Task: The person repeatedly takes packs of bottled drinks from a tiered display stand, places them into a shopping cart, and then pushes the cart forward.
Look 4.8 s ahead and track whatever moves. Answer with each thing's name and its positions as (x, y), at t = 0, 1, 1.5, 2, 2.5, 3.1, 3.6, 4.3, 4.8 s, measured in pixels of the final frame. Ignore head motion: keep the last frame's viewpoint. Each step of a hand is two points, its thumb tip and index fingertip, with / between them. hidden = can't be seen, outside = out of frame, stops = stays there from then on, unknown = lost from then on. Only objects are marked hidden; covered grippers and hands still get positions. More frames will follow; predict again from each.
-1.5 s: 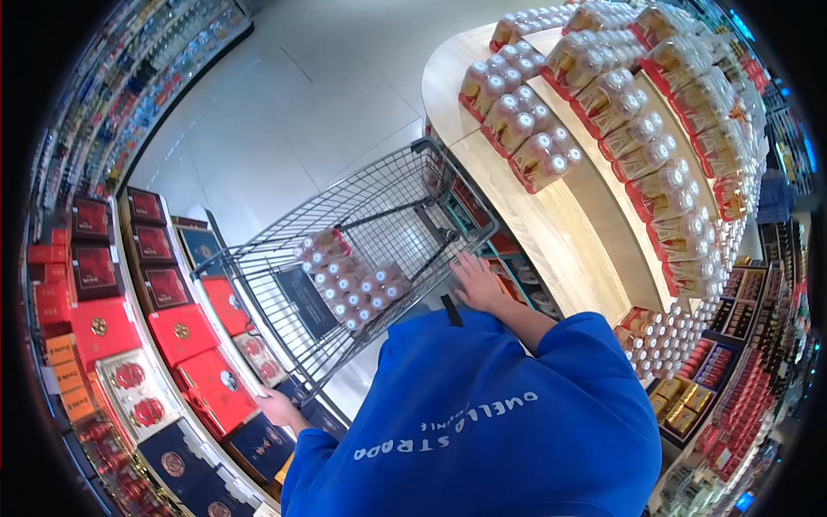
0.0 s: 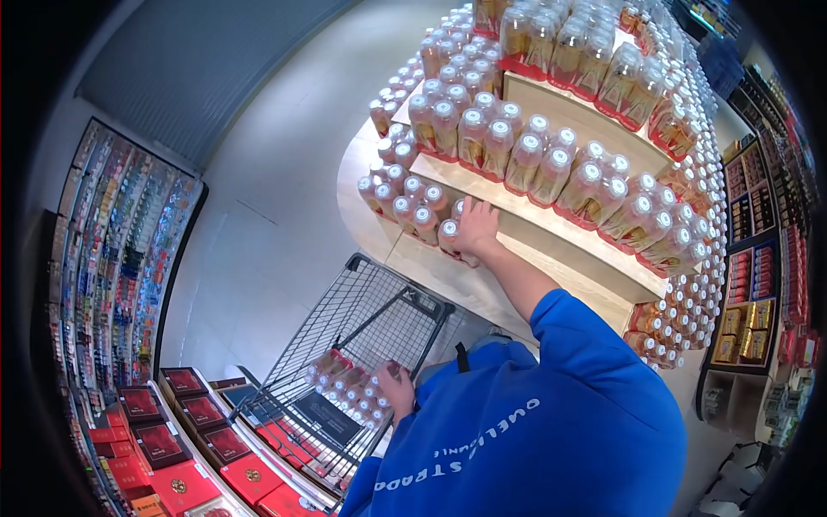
wire shopping cart: (351, 362) (351, 362) (351, 362) (351, 362) (351, 362) (351, 362) (351, 362) (335, 398) (329, 404)
shrink-wrapped pack of bottled drinks: (463, 235) (469, 339) (453, 388) (562, 395) (596, 402) (547, 425) (448, 430) (338, 378) (349, 374)
left hand: (402, 370)/(391, 364) (423, 333)/(437, 333) (428, 355)/(456, 363) (527, 364)/(545, 366) (577, 379)/(587, 379) (525, 399)/(542, 394) (413, 422)/(435, 418) (362, 447)/(363, 449) (362, 449)/(363, 451)
right hand: (451, 240)/(472, 196) (471, 370)/(496, 317) (463, 419)/(509, 379) (596, 423)/(579, 396) (630, 429)/(625, 400) (574, 467)/(614, 400) (454, 478)/(452, 409) (329, 393)/(315, 358) (332, 386)/(329, 354)

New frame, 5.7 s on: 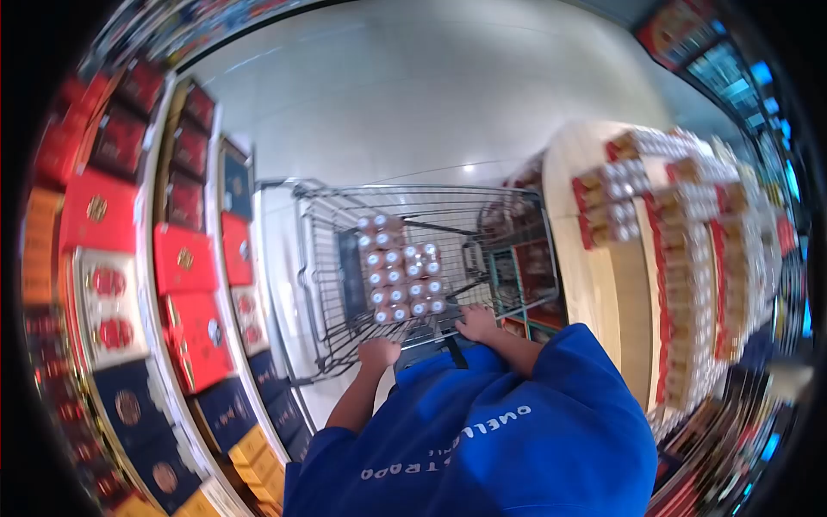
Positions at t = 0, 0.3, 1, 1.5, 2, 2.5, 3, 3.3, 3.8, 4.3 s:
wire shopping cart: (407, 265) (418, 257) (434, 257) (457, 269) (465, 262) (463, 263) (484, 277) stops
shrink-wrapped pack of bottled drinks: (607, 225) (607, 225) (607, 225) (605, 223) (603, 273) (599, 291) (607, 305) (573, 306) (574, 321) (561, 341)
left hand: (394, 344)/(386, 349) (399, 343)/(391, 343) (418, 343)/(407, 339) (470, 357)/(456, 345) (461, 343)/(448, 332) (468, 320)/(462, 309) (520, 291)/(525, 292) (559, 287)/(573, 285) (549, 304)/(565, 292) (542, 322)/(540, 311)
right hand: (455, 324)/(462, 310) (490, 323)/(501, 314) (613, 263)/(631, 252) (618, 221)/(640, 213) (616, 278)/(640, 261) (614, 298)/(635, 280) (645, 322)/(650, 299) (624, 326)/(613, 301) (629, 370)/(645, 301) (621, 387)/(644, 297)

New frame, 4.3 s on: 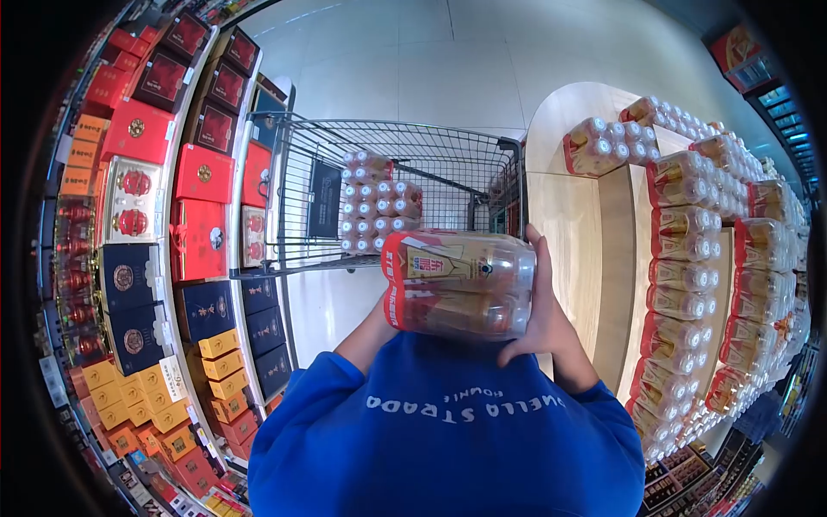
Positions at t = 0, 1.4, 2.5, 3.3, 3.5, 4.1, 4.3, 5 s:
wire shopping cart: (385, 194) (347, 191) (330, 181) (391, 186) (396, 196) (413, 203) (412, 201) (408, 207)
shrink-wrapped pack of bottled drinks: (459, 284) (454, 187) (435, 173) stops
left hand: (425, 247)/(442, 242) (358, 254)/(349, 253) (357, 252)/(351, 254) (359, 254)/(351, 257) (358, 251)/(352, 255) (399, 257)/(388, 260) stops
right hand: (491, 358)/(543, 233) (443, 178)/(458, 179) (406, 167)/(438, 153) (512, 236)/(524, 225) (577, 247)/(592, 237) (689, 292)/(727, 280) (686, 295)/(723, 274) (699, 299)/(728, 276)

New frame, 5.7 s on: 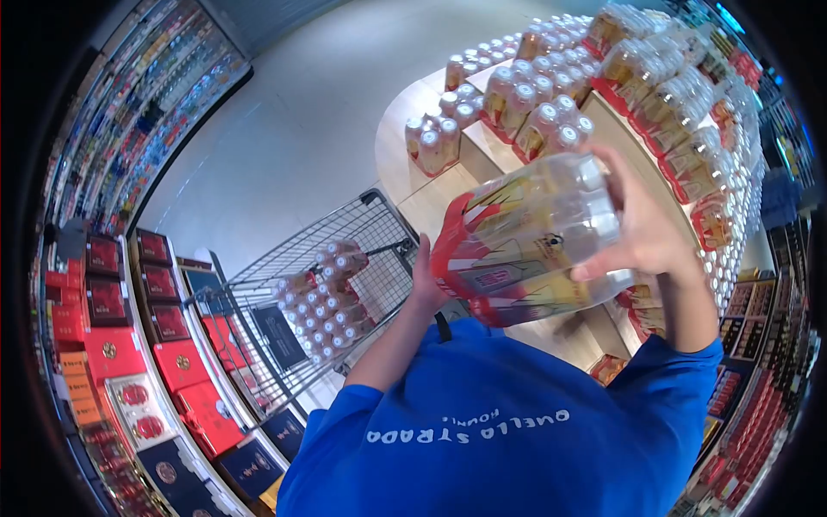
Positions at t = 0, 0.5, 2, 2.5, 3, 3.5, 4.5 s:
wire shopping cart: (313, 297) (313, 297) (293, 316) (307, 311) (320, 300) (327, 292) (326, 294)
shrink-wrapped pack of bottled drinks: (532, 242) (429, 309) (365, 304) (372, 306) stops
left hand: (428, 236)/(464, 231) (379, 295)/(411, 288) (321, 362)/(318, 370) stops
right hand: (572, 268)/(574, 153) (433, 297)/(427, 271) (348, 312)/(364, 287) (356, 312)/(373, 287) (366, 303)/(375, 282) (569, 227)/(581, 207) (626, 238)/(644, 189)

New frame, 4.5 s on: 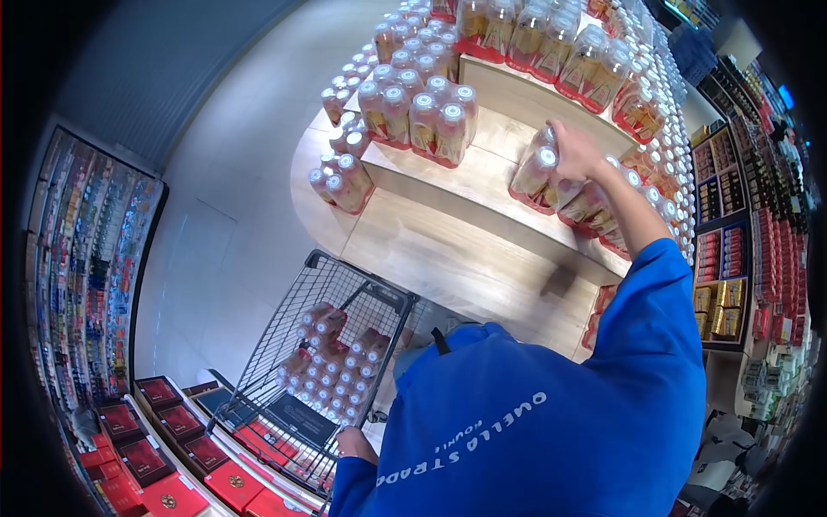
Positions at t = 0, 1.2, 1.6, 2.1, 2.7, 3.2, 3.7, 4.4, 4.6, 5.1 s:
wire shopping cart: (323, 362) (323, 375) (323, 375) (323, 375) (323, 375) (318, 378) (328, 379) (327, 370) (323, 363) (325, 358)
shrink-wrapped pack of bottled drinks: (545, 173) (428, 317) (417, 326) (399, 345) (363, 361) (353, 328) (370, 330) (380, 329) stops
left hand: (351, 429)/(347, 434) (366, 331)/(389, 312) (344, 325)/(369, 313) (328, 341)/(364, 330) (311, 376)/(330, 359) (322, 434)/(324, 435) (347, 437)/(347, 442) (346, 441)/(346, 441) (347, 438)/(347, 441) (352, 414)/(350, 417)
right hand: (557, 178)/(550, 123) (440, 326)/(414, 259) (426, 301)/(426, 300) (388, 351)/(382, 289) (341, 370)/(345, 322) (346, 343)/(337, 301) (364, 346)/(364, 314) (359, 327)/(359, 299) (412, 270)/(414, 241) (613, 216)/(616, 155)

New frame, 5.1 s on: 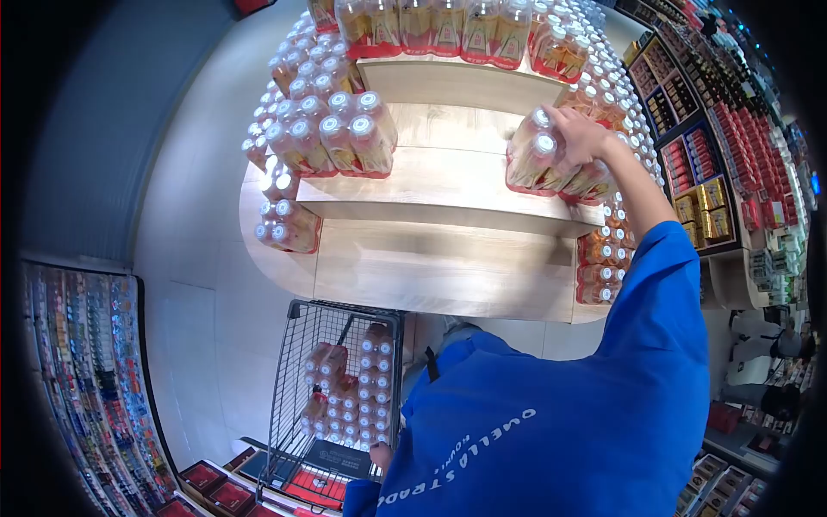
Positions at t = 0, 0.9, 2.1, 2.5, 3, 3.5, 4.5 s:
wire shopping cart: (339, 394) (347, 407) (347, 407) (347, 407) (347, 405) (354, 410) (348, 391)
shrink-wrapped pack of bottled drinks: (539, 154) (506, 186) (392, 404) (355, 378) (331, 339) (344, 344) (347, 343)
left hand: (380, 440)/(379, 442) (374, 408)/(375, 410) (348, 438)/(358, 422) (335, 437)/(345, 417) (391, 449)/(380, 456) (401, 445)/(385, 451) (403, 432)/(398, 425)
right hand: (562, 170)/(545, 106) (533, 216)/(496, 159) (371, 442)/(375, 404) (342, 413)/(322, 367) (323, 360)/(304, 325) (334, 362)/(325, 331) (408, 390)/(406, 374)

